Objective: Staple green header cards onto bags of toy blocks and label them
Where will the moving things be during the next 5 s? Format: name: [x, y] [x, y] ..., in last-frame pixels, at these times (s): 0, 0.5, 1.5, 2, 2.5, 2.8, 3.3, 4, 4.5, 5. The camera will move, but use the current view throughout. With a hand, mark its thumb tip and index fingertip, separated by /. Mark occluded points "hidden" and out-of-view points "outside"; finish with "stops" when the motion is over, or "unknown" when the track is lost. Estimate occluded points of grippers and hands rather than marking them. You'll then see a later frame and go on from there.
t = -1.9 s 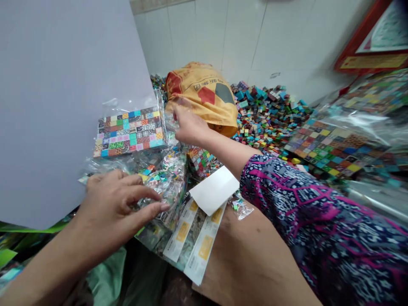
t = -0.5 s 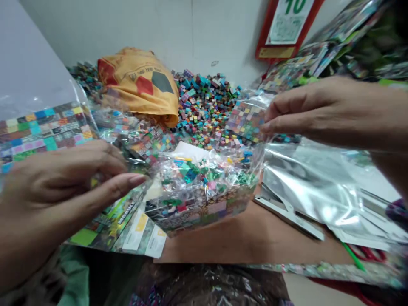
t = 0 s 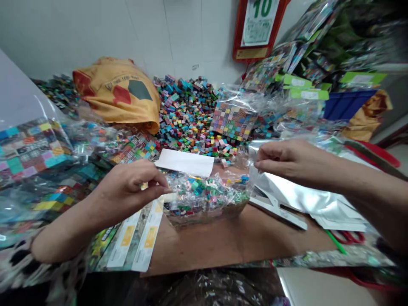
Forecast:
clear bag of toy blocks: [204, 197] [199, 203] [184, 207] [184, 206] [196, 202] [191, 206] [189, 211] [178, 208] [186, 204] [190, 202]
left hand: [165, 184]/[164, 189] [165, 185]/[166, 192] [172, 188]/[171, 191] [184, 227]/[171, 178] [184, 218]/[178, 188] [182, 218]/[176, 188] [184, 218]/[178, 187] [183, 229]/[177, 187] [180, 215]/[177, 189] [186, 221]/[178, 179]
right hand: [257, 162]/[267, 170] [204, 209]/[198, 195] [191, 215]/[182, 195] [188, 201]/[178, 193] [177, 189]/[176, 188] [197, 209]/[165, 208] [188, 213]/[178, 219] [166, 213]/[181, 202] [183, 199]/[172, 194] [194, 199]/[175, 197]

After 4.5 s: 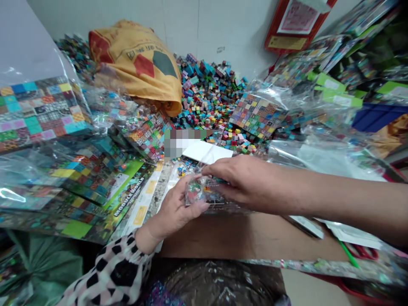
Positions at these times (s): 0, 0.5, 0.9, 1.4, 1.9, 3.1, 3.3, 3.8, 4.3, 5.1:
clear bag of toy blocks: [214, 194] [220, 193] [232, 192] [232, 193] [227, 192] [230, 189] [232, 192] [227, 189] [228, 194] [237, 193]
left hand: [206, 204]/[201, 177] [215, 211]/[205, 166] [217, 197]/[209, 174] [212, 194]/[208, 178] [213, 197]/[210, 184] [212, 192]/[192, 146] [225, 163]/[235, 135] [228, 155]/[229, 161] [236, 184]/[230, 180] [227, 174]/[219, 177]
right hand: [215, 188]/[199, 181] [225, 190]/[204, 184] [243, 180]/[230, 191] [257, 182]/[253, 187] [245, 195]/[234, 167] [246, 176]/[255, 186] [246, 172]/[257, 183] [254, 173]/[251, 182] [246, 178]/[243, 182] [250, 177]/[247, 180]

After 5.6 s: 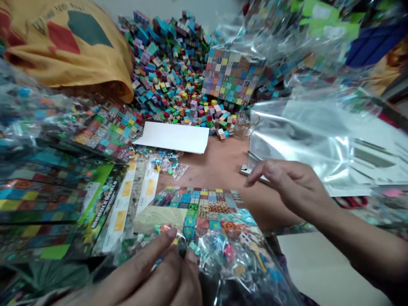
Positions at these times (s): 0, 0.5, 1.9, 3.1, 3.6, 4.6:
clear bag of toy blocks: [210, 238] [223, 233] [214, 186] [203, 188] [203, 194] [212, 194]
left hand: [184, 297]/[197, 280] [191, 250]/[187, 256] [182, 168]/[182, 182] [189, 165]/[186, 178] [188, 166]/[183, 179] [167, 167]/[180, 158]
right hand: [260, 167]/[249, 186] outside/[234, 201] [331, 118]/[326, 133] unknown

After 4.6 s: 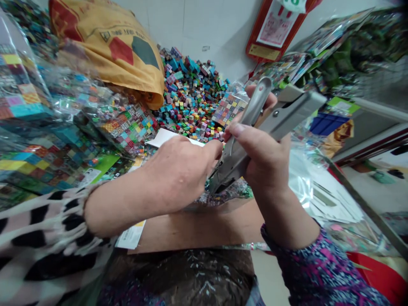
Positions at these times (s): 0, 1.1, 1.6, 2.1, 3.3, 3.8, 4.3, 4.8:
clear bag of toy blocks: [220, 196] [208, 191] stops
metal plier stapler: [258, 136] [335, 165] hidden hidden [288, 204] stops
green header card with white back: [169, 139] [169, 139] [169, 139] [198, 137] [236, 85] [262, 151] [256, 90] [227, 52]
left hand: [202, 164]/[209, 160] [172, 141]/[174, 124] [183, 158]/[187, 154] [188, 161]/[189, 154] [195, 97]/[192, 89] [216, 112]/[212, 112] [201, 84]/[204, 79] [228, 31]/[242, 36]
right hand: [233, 128]/[241, 124] [289, 162]/[304, 148] unknown

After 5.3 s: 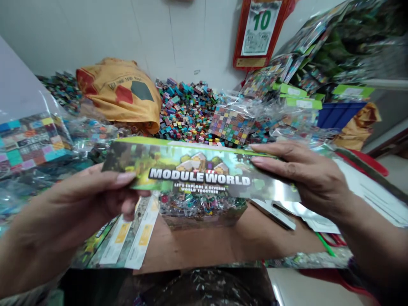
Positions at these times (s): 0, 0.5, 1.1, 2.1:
green header card with white back: [201, 173] [203, 187] [204, 189] [197, 195]
left hand: [138, 183]/[125, 211] [142, 194]/[127, 152] [182, 204]/[183, 177] [179, 196]/[173, 198]
right hand: [267, 173]/[247, 162] [260, 187]/[246, 176] [235, 190]/[226, 165] [213, 197]/[214, 193]

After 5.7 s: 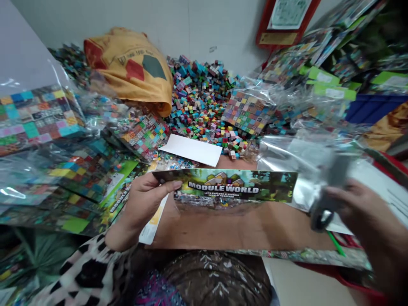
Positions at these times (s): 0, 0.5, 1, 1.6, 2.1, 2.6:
clear bag of toy blocks: [214, 204] [197, 204] [185, 203] [198, 199] [205, 200] [213, 196]
metal plier stapler: hidden [288, 168] [190, 156] [187, 134] [188, 132] [161, 134]
green header card with white back: [225, 185] [206, 188] [185, 183] [183, 178] [180, 182] [177, 182]
left hand: [181, 183]/[178, 178] [180, 185]/[180, 180] [179, 187]/[182, 183] [173, 184]/[180, 176] [190, 201]/[178, 179] [188, 200]/[178, 179]

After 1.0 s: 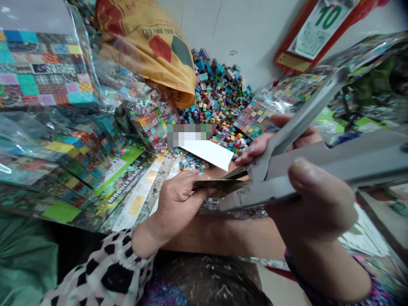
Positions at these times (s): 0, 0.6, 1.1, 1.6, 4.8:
clear bag of toy blocks: [220, 207] [236, 204] [243, 206] [252, 203] [237, 208]
metal plier stapler: [306, 166] [302, 139] [313, 139] [321, 139] [337, 170]
green header card with white back: [220, 184] [217, 179] [214, 182] [211, 183] [244, 188]
left hand: [211, 187]/[219, 185] [204, 183]/[215, 177] [224, 204]/[212, 179] [222, 203]/[214, 179] [208, 176]/[209, 172]
right hand: [290, 165]/[285, 123] [233, 153]/[245, 155] [232, 155]/[244, 154] unknown

